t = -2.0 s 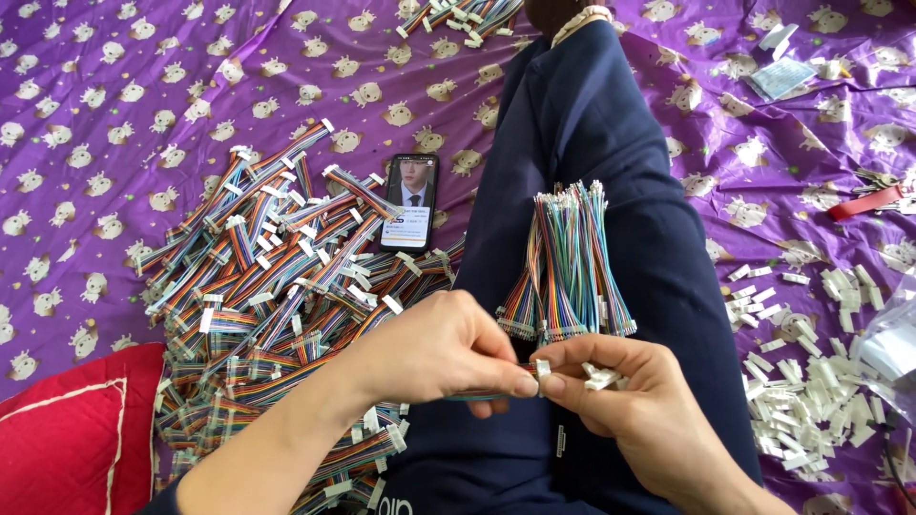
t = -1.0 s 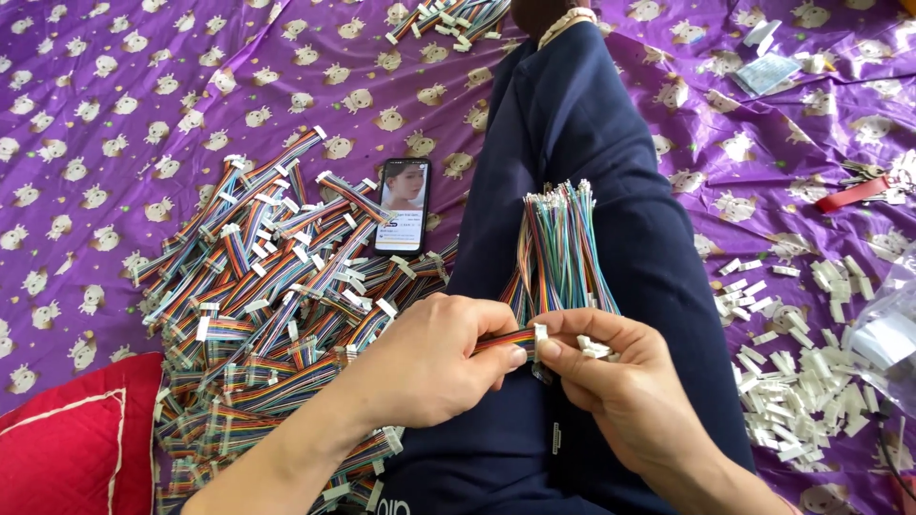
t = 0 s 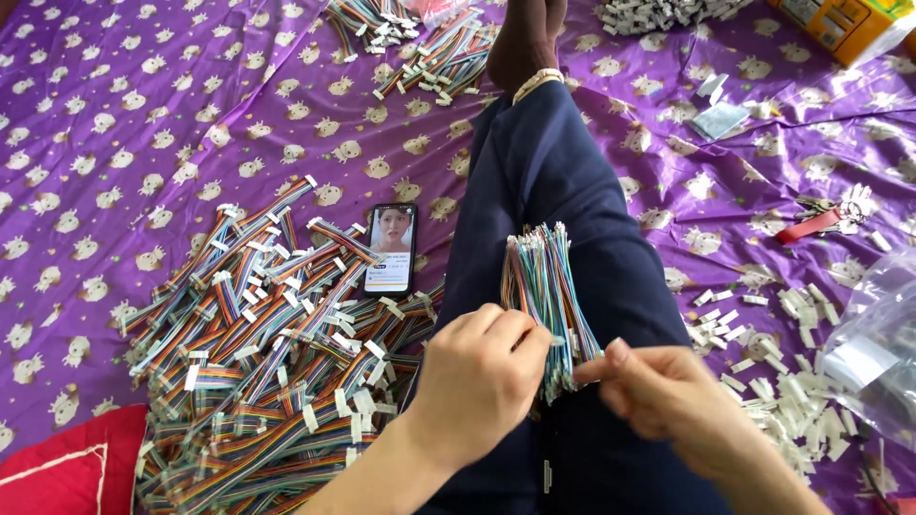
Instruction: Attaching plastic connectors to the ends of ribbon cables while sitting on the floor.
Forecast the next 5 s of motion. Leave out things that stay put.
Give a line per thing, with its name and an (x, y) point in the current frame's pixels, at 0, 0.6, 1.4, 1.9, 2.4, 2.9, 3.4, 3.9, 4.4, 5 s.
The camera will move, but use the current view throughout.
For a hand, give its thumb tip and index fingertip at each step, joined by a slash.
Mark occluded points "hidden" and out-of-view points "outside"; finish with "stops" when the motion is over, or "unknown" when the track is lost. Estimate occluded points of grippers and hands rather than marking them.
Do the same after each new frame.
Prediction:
rainbow ribbon cable: hidden (569, 316) (507, 318) (493, 422) (498, 450) (486, 441) (480, 427) (460, 445) (438, 452) (444, 446)
white plastic connector: hidden hidden hidden hidden hidden hidden hidden (556, 363) (553, 421) (545, 387)
handful of white plastic connectors: hidden hidden hidden hidden hidden hidden (596, 380) (590, 405) (578, 402) (594, 401)
left hand: (535, 349)/(537, 349) (529, 392)/(532, 325) (531, 354)/(558, 367) (527, 338)/(551, 332) (558, 371)/(571, 375) (539, 363)/(557, 363) (526, 359)/(544, 363) (518, 397)/(528, 409) (507, 406)/(516, 419) (512, 419)/(518, 434)
right hand: (616, 346)/(577, 377) (567, 409)/(551, 428) (540, 425)/(526, 441) (590, 385)/(557, 396) (557, 336)/(539, 354) (563, 327)/(532, 346) (580, 318)/(519, 333) (553, 369)/(528, 361) (552, 431)/(547, 410) (562, 402)/(530, 389)

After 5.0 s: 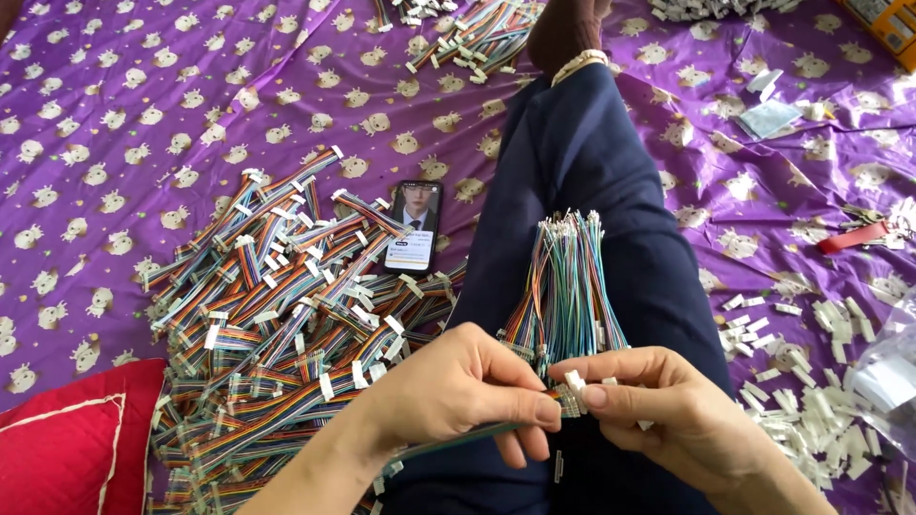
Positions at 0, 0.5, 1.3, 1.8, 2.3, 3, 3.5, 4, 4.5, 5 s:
rainbow ribbon cable: (475, 435) (474, 423) (473, 422) (473, 420) (471, 426) (472, 434) (467, 432) (496, 424) (504, 384) (410, 418)
white plastic connector: (575, 382) (564, 377) (563, 385) (562, 385) (559, 392) (552, 390) (543, 390) (542, 395) (547, 377) (474, 414)
handful of white plastic connectors: (627, 401) (616, 384) (612, 385) (611, 386) (609, 392) (600, 391) (594, 399) (589, 406) (584, 386) hidden
left hand: (549, 414)/(552, 429) (545, 409)/(540, 426) (543, 412)/(535, 433) (541, 412)/(532, 432) (539, 418)/(529, 439) (535, 416)/(525, 438) (529, 413)/(525, 435) (519, 409)/(504, 434) (521, 401)/(510, 423) (444, 421)/(424, 450)
right hand: (593, 399)/(559, 383) (584, 394)/(551, 379) (582, 401)/(551, 383) (577, 400)/(548, 386) (572, 402)/(546, 389) (567, 404)/(545, 392) (552, 402)/(537, 394) (547, 410)/(532, 402) (555, 393)/(539, 379) (596, 391)/(571, 377)

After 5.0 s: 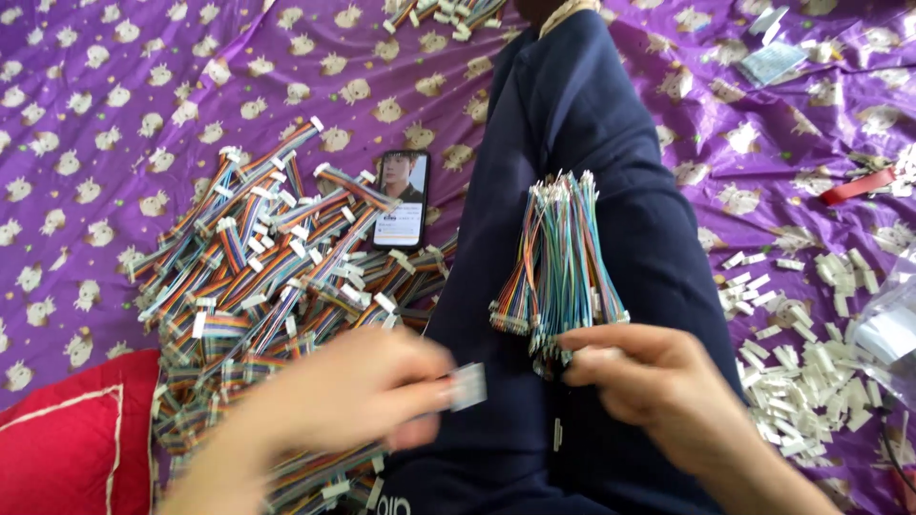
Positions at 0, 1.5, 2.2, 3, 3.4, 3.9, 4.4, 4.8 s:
bundle of rainbow ribbon cables: (560, 260) (606, 226) (643, 244) (619, 222) stops
rainbow ribbon cable: hidden hidden hidden (622, 252) (610, 247) (565, 285) (535, 300) (576, 389)
left hand: (436, 396)/(417, 425) (542, 279)/(551, 200) (622, 326)/(589, 305) (655, 311)/(646, 330) (640, 329)/(669, 318) (565, 262)/(594, 267) (512, 218)/(543, 221) (617, 331)/(644, 332)
right hand: (596, 357)/(569, 343) (631, 251)/(613, 254) (714, 259)/(718, 266) (656, 352)/(640, 350) (639, 344)/(620, 358) (605, 381)/(593, 391) (571, 397)/(558, 400) (638, 278)/(587, 304)

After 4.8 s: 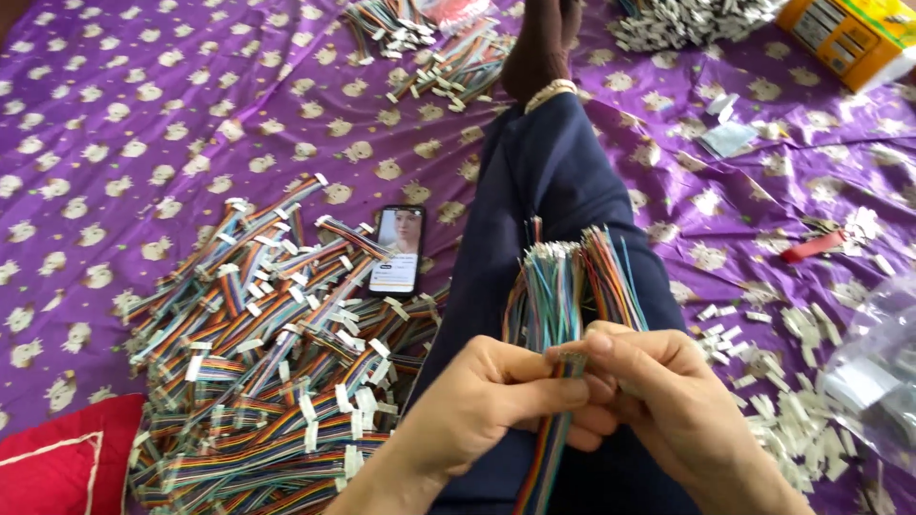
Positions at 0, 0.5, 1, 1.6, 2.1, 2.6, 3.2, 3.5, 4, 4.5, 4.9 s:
rainbow ribbon cable: (550, 446) (544, 460) (527, 457) (525, 465) (520, 462) (525, 460) (521, 459) (499, 432) (485, 435) (489, 438) (472, 441)
handful of white plastic connectors: hidden hidden hidden hidden hidden hidden hidden (594, 398) (602, 408) (604, 417) (597, 415)
left hand: (582, 392)/(606, 393) (590, 398)/(607, 401) (582, 398)/(599, 393) (578, 404)/(594, 396) (568, 406)/(581, 407) (567, 398)/(585, 404) (568, 395)/(581, 407) (541, 373)/(559, 380) (543, 387)/(558, 389) (547, 391)/(562, 394) (531, 399)/(541, 408)
right hand: (600, 344)/(558, 367) (590, 356)/(566, 381) (593, 357)/(567, 376) (584, 367)/(558, 390) (582, 357)/(584, 398) (586, 358)/(555, 390) (567, 365)/(551, 390) (578, 344)/(534, 357) (570, 361)/(536, 376) (572, 364)/(545, 385) (580, 385)/(539, 343)

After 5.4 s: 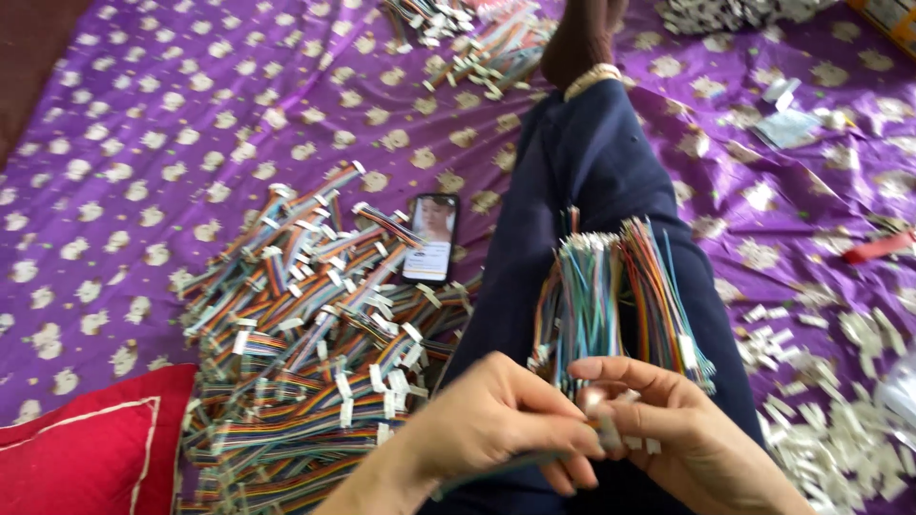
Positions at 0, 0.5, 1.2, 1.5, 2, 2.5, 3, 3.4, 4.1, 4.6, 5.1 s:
rainbow ribbon cable: (508, 463) (497, 443) (494, 434) (495, 431) (506, 432) (519, 424) (544, 379) (509, 414) hidden hidden hidden
rainbow ribbon cable: hidden hidden hidden hidden hidden hidden hidden hidden (690, 330) (675, 347) (680, 317)
white plastic connector: (598, 411) (589, 393) (587, 398) (584, 399) (577, 397) (575, 395) (585, 377) (548, 399) hidden hidden hidden
white plastic connector: (687, 352) (687, 352) (687, 352) (687, 352) (687, 352) (687, 352) (687, 352) (687, 352) (727, 371) (669, 347) hidden
handful of white plastic connectors: (630, 441) (653, 440) (642, 404) (637, 402) (636, 407) (632, 402) (635, 392) hidden hidden hidden hidden
left hand: (584, 440)/(593, 452) (563, 429)/(565, 442) (564, 421)/(562, 438) (563, 423)/(558, 438) (562, 414)/(557, 434) (558, 411)/(547, 435) (561, 397)/(552, 419) (515, 402)/(497, 433) (703, 423)/(716, 424) (681, 365)/(699, 358) (732, 402)/(755, 406)
right hand: (608, 412)/(576, 385) (610, 405)/(585, 398) (604, 411)/(581, 404) (599, 414)/(579, 403) (586, 408)/(574, 399) (580, 408)/(569, 400) (593, 389)/(580, 376) (622, 411)/(611, 412) (751, 427)/(725, 423) (723, 430)/(704, 432) (697, 430)/(673, 433)

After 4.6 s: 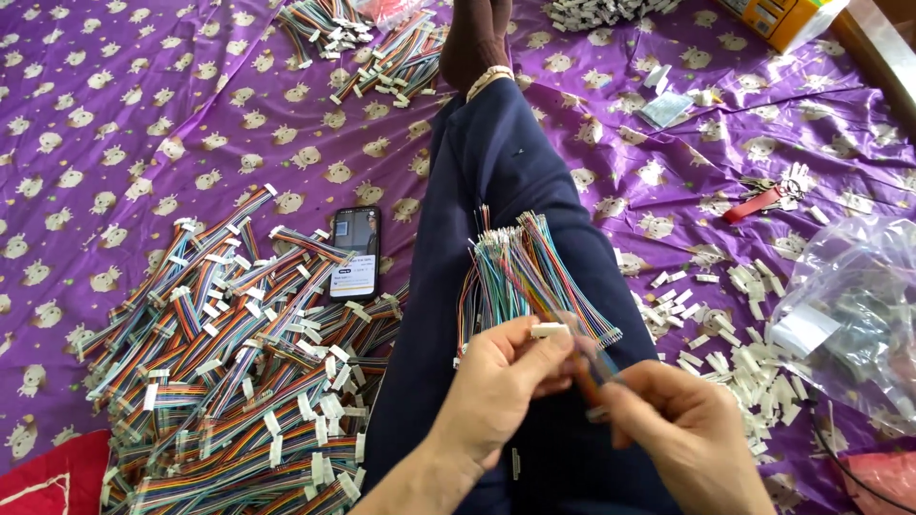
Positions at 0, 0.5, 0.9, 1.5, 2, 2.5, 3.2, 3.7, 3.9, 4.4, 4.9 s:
rainbow ribbon cable: (570, 329) (563, 301) (531, 341) (524, 393) (544, 431) (530, 423) (518, 430) (511, 433) (514, 436) (515, 437) (503, 430)
left hand: (565, 345)/(583, 336) (601, 371)/(623, 371) (519, 283)/(543, 283) (543, 319)/(565, 322) (587, 379)/(605, 370) (569, 364)/(593, 372) (558, 373)/(580, 381) (552, 375)/(571, 384) (553, 378)/(576, 384) (552, 378)/(575, 386) (547, 369)/(560, 380)
right hand: (614, 397)/(601, 402) (592, 401)/(575, 408) (566, 421)/(549, 434) (591, 389)/(569, 407) (585, 333)/(561, 354) (581, 321)/(548, 342) (579, 322)/(543, 352) (571, 340)/(538, 353) (575, 338)/(549, 356) (579, 337)/(549, 361) (559, 333)/(543, 352)

